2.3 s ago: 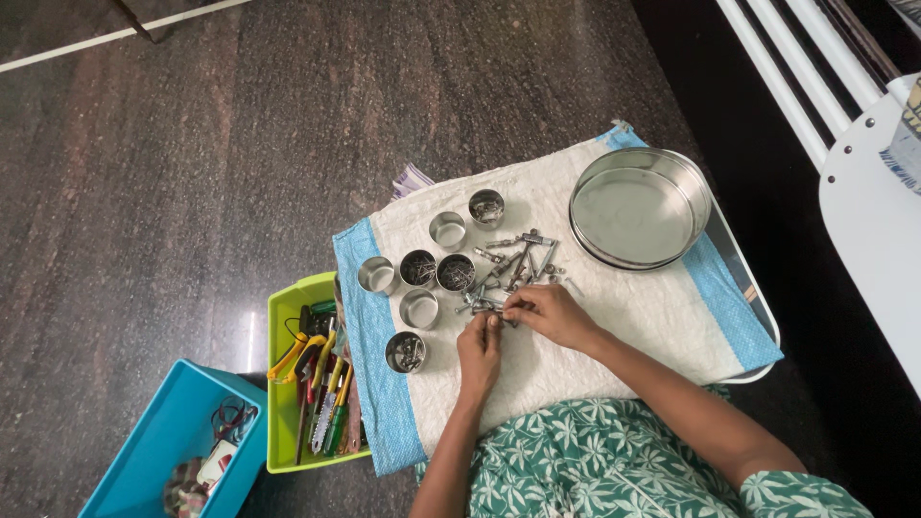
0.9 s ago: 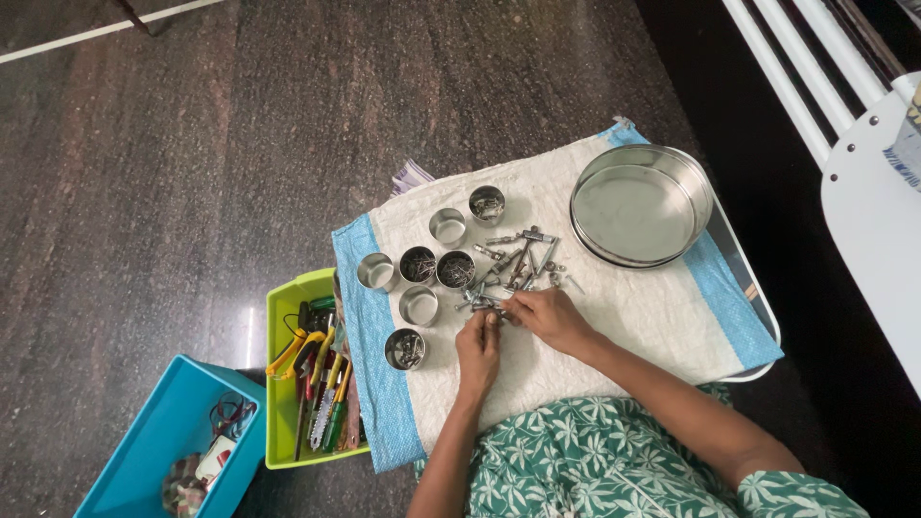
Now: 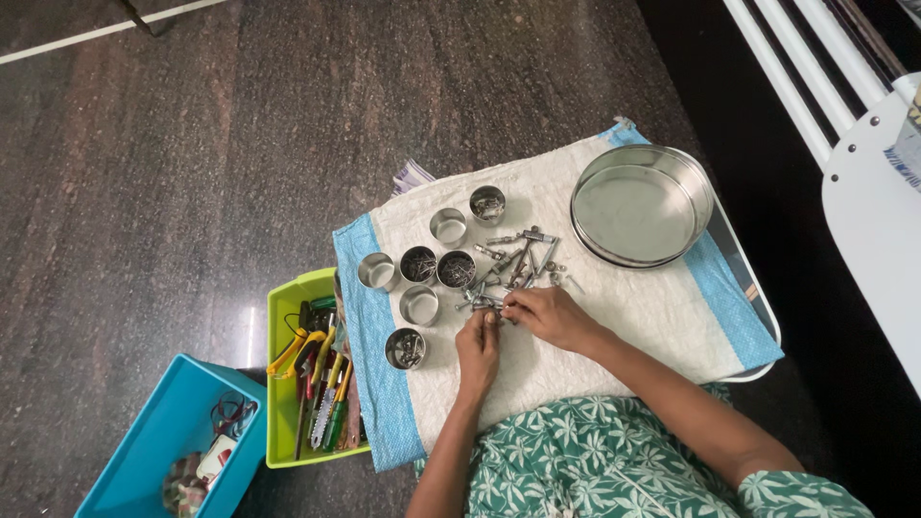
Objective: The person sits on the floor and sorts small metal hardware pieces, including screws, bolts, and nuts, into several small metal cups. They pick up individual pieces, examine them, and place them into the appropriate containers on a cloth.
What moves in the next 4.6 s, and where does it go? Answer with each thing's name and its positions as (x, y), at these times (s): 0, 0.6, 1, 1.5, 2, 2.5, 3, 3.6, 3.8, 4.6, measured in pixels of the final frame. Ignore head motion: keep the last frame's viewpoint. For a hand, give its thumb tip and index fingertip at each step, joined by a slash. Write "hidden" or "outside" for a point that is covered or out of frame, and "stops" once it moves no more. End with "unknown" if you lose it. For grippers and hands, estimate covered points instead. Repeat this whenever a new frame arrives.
thin steel bolt: (498, 308) (494, 310) (496, 316) (492, 322) (498, 328) (503, 334) (495, 329) (524, 335) stops
left hand: (491, 314)/(497, 318) (493, 315)/(498, 321) (499, 319)/(499, 317) (500, 327)/(498, 321) (502, 334)/(500, 326) (508, 340)/(506, 333) (500, 336)/(496, 330) (523, 345)/(520, 333) stops
right hand: (507, 314)/(509, 304) (505, 318)/(501, 309) (533, 296)/(529, 282) (537, 315)/(533, 298) (549, 300)/(543, 292) (558, 296)/(554, 286) (551, 313)/(551, 305) (531, 339)/(535, 328) (532, 343)/(535, 329) (526, 350)/(529, 326)

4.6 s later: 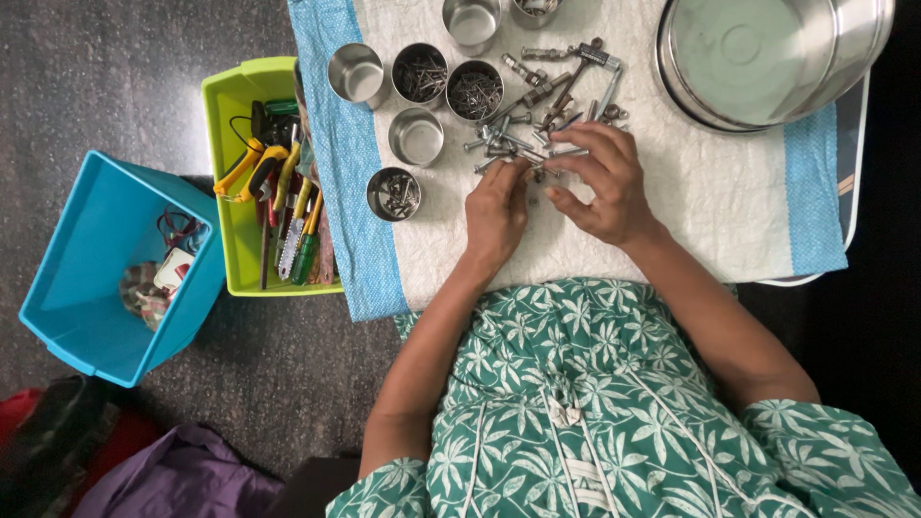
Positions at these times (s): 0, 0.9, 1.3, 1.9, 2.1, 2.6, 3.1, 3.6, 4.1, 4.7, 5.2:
thin steel bolt: (537, 167) (536, 170) (536, 172) (541, 171) (539, 172) (541, 170) (539, 170) (539, 171) (543, 166) (555, 163) (553, 168)
right hand: (542, 193)/(550, 158) (550, 173)/(557, 154) (547, 179)/(555, 159) (549, 177)/(554, 159) (546, 185)/(558, 155) (548, 177)/(556, 163) (549, 179)/(557, 158) (550, 178)/(555, 163) (551, 170)/(555, 153) stops

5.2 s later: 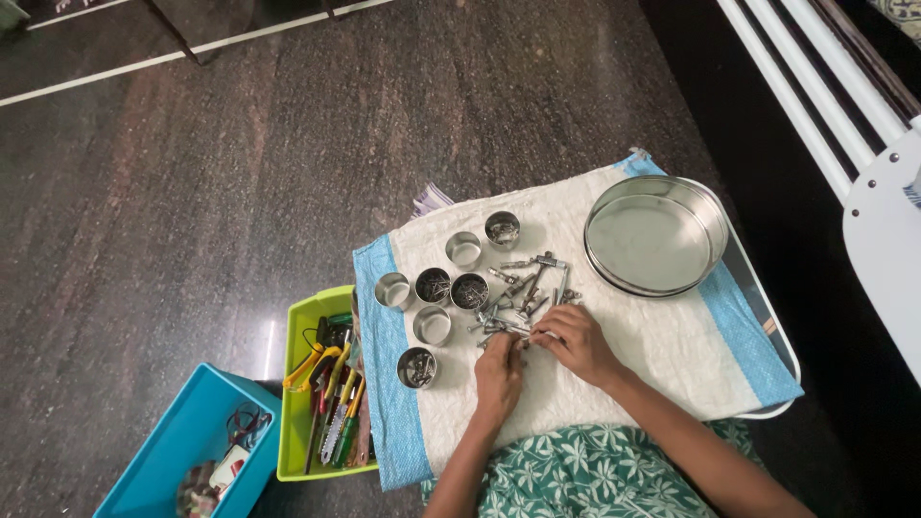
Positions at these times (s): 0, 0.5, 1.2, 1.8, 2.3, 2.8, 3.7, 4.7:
thin steel bolt: (524, 335) (505, 338) (490, 354) stops
left hand: (517, 346)/(519, 338) (505, 340)/(503, 337) (477, 340)/(469, 328) (540, 344)/(539, 333) (514, 328)/(515, 327) (497, 341)/(495, 332) (534, 356)/(530, 335) (537, 353)/(542, 337)
right hand: (534, 339)/(538, 332) (544, 325)/(546, 314) (562, 340)/(542, 328) (561, 318)/(556, 307) (567, 311)/(560, 300) (575, 321)/(572, 312) (566, 335)/(562, 325) (562, 346)/(558, 330)

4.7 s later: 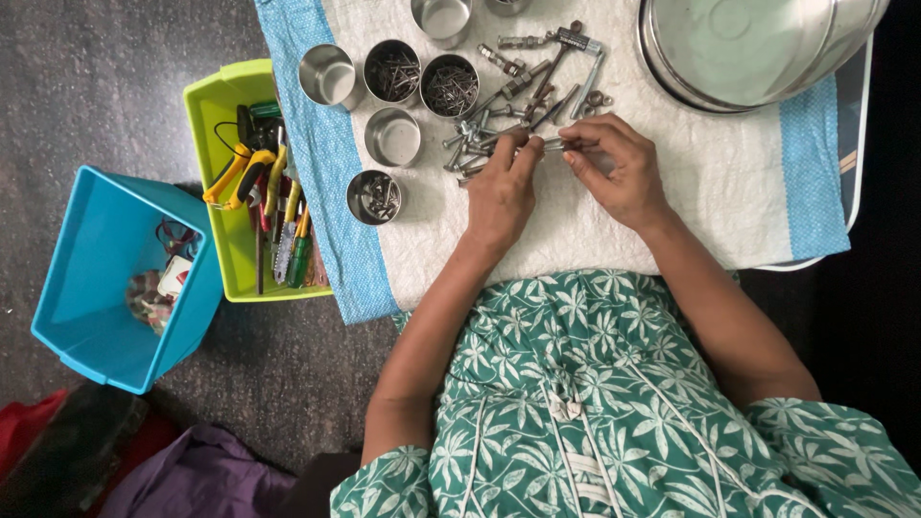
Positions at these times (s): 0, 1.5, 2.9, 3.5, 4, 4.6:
right hand: (566, 155)/(565, 131) (601, 120)/(608, 103) (579, 148)/(567, 148) (561, 152)/(560, 143) (557, 156)/(564, 134) (561, 142)/(562, 129)

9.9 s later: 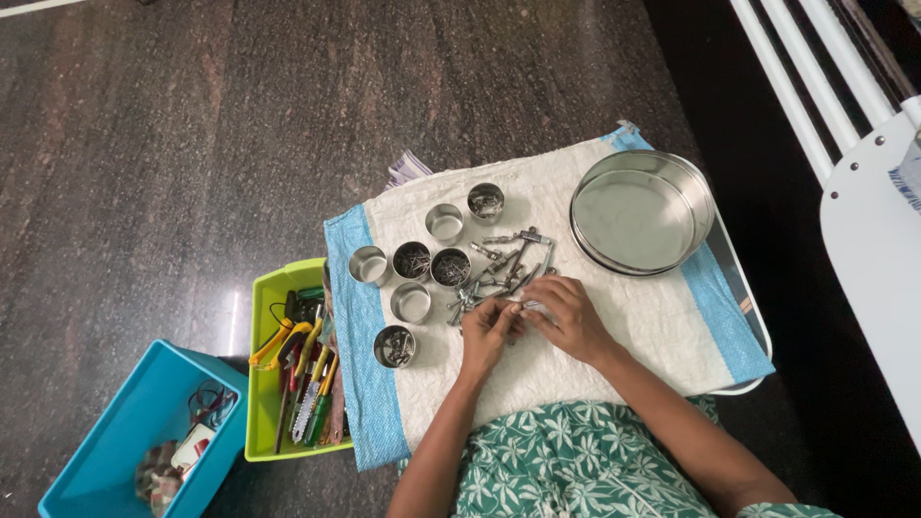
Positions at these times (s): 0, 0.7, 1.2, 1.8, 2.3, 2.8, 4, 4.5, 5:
silver bolt: hidden hidden hidden hidden hidden (557, 303) (536, 312) (536, 312) hidden
small steel nut: hidden hidden hidden hidden hidden (549, 282) (559, 282) (550, 302) (549, 311)
right hand: (526, 314)/(527, 293) (527, 312)/(529, 298) (527, 315)/(530, 304) (531, 310)/(530, 299) (540, 302)/(541, 284) (588, 315)/(574, 304) (555, 303)/(558, 298) (550, 311)/(546, 297) (547, 303)/(546, 305)

